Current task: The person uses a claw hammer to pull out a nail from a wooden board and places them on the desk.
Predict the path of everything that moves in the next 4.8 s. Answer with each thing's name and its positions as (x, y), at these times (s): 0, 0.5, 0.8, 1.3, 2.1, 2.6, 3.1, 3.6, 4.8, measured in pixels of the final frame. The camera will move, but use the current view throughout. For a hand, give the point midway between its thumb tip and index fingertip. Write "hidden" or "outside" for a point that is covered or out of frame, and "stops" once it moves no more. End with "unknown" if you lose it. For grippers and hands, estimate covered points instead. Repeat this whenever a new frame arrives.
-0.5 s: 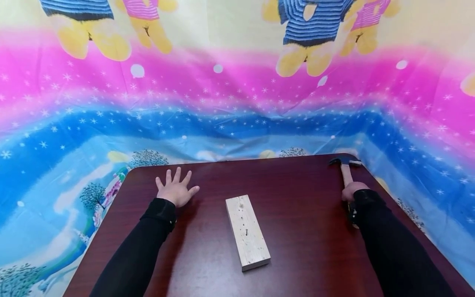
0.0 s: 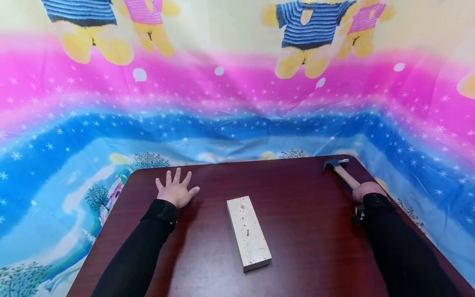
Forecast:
claw hammer with wooden handle: (350, 180) (354, 157) (347, 145) (319, 129) (275, 152) (270, 159) (270, 161) (263, 150) (269, 151)
left hand: (193, 180) (194, 177) (194, 171) (201, 158) (213, 142) (226, 145) (232, 159) (222, 152) (231, 159)
right hand: (349, 186) (360, 181) (354, 170) (327, 148) (296, 157) (290, 162) (291, 161) (288, 149) (303, 135)

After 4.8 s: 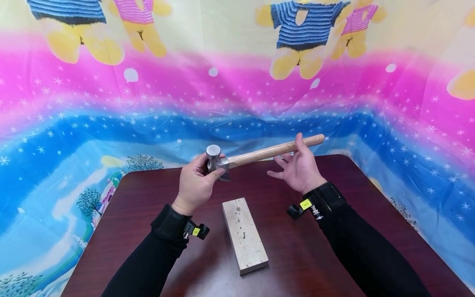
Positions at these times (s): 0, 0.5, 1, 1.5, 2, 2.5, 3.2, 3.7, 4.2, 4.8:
claw hammer with wooden handle: (264, 153) (271, 157) (277, 160) (278, 161) (283, 153) (285, 156) (266, 179) (252, 194) (247, 201) (242, 198)
left hand: (225, 162) (232, 175) (239, 185) (241, 189) (243, 195) (236, 200) (233, 221) (234, 225) stops
right hand: (299, 137) (298, 135) (299, 135) (295, 135) (299, 122) (294, 111) (251, 144) (230, 168) (224, 173) (219, 168)

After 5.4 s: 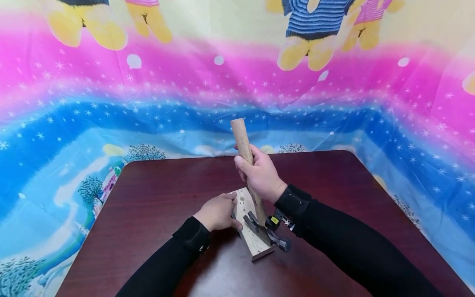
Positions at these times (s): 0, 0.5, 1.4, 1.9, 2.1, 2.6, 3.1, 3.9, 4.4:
claw hammer with wooden handle: (253, 189) (253, 189) (259, 188) (289, 196) (305, 179) (328, 155) (333, 143) (329, 146) (325, 148)
small metal nail: hidden hidden hidden (254, 217) (252, 201) (251, 179) (247, 180) stops
left hand: (240, 217) (239, 222) (240, 218) (240, 217) (239, 221) (239, 223) (239, 219) (253, 182) (254, 182)
right hand: (234, 153) (234, 153) (245, 157) (292, 160) (316, 142) (352, 111) (360, 94) (346, 102) (340, 106)

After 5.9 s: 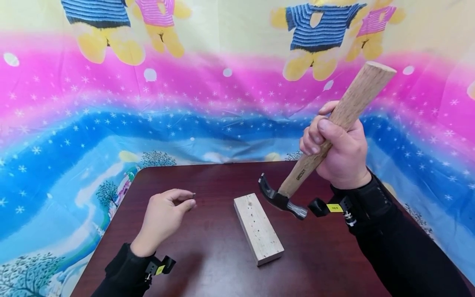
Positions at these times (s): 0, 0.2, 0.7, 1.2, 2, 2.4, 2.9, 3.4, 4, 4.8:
claw hammer with wooden handle: (317, 154) (317, 154) (319, 156) (319, 158) (320, 159) (322, 161) (316, 163) (315, 166) (292, 175) (252, 184)
small metal nail: (193, 195) (182, 206) (156, 251) (153, 273) (153, 274) hidden hidden hidden hidden hidden
left hand: (194, 200) (183, 211) (159, 248) (153, 272) (154, 270) (157, 263) (209, 204) (243, 209) (246, 213) unknown
right hand: (322, 120) (322, 119) (324, 122) (327, 123) (325, 126) (327, 126) (318, 130) (318, 133) (280, 145) (228, 158)

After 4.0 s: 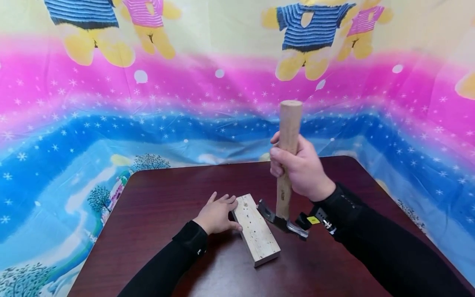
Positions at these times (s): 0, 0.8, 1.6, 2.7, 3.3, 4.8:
claw hammer with wooden handle: (285, 177) (245, 186) (235, 178) (243, 181) (277, 188) (303, 168)
small metal nail: (249, 218) (249, 218) hidden hidden (251, 213) (248, 194)
right hand: (272, 147) (222, 160) (214, 152) (223, 152) (275, 161) (313, 139)

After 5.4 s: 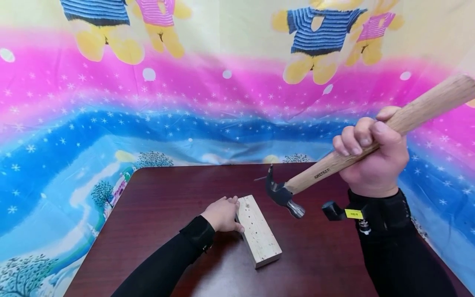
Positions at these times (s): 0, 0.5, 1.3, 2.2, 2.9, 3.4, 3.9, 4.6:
claw hammer with wooden handle: (347, 157) (361, 156) (367, 159) (357, 167) (348, 167) stops
small metal nail: (261, 178) (267, 174) (271, 176) (270, 186) (225, 186) (168, 242) (170, 268) (171, 269)
left hand: (242, 217) (243, 214) (269, 183) (273, 187) (226, 189) (172, 238) (167, 271) (167, 272)
right hand: (376, 124) (411, 118) (406, 127) (384, 133) (369, 137) (365, 140) stops

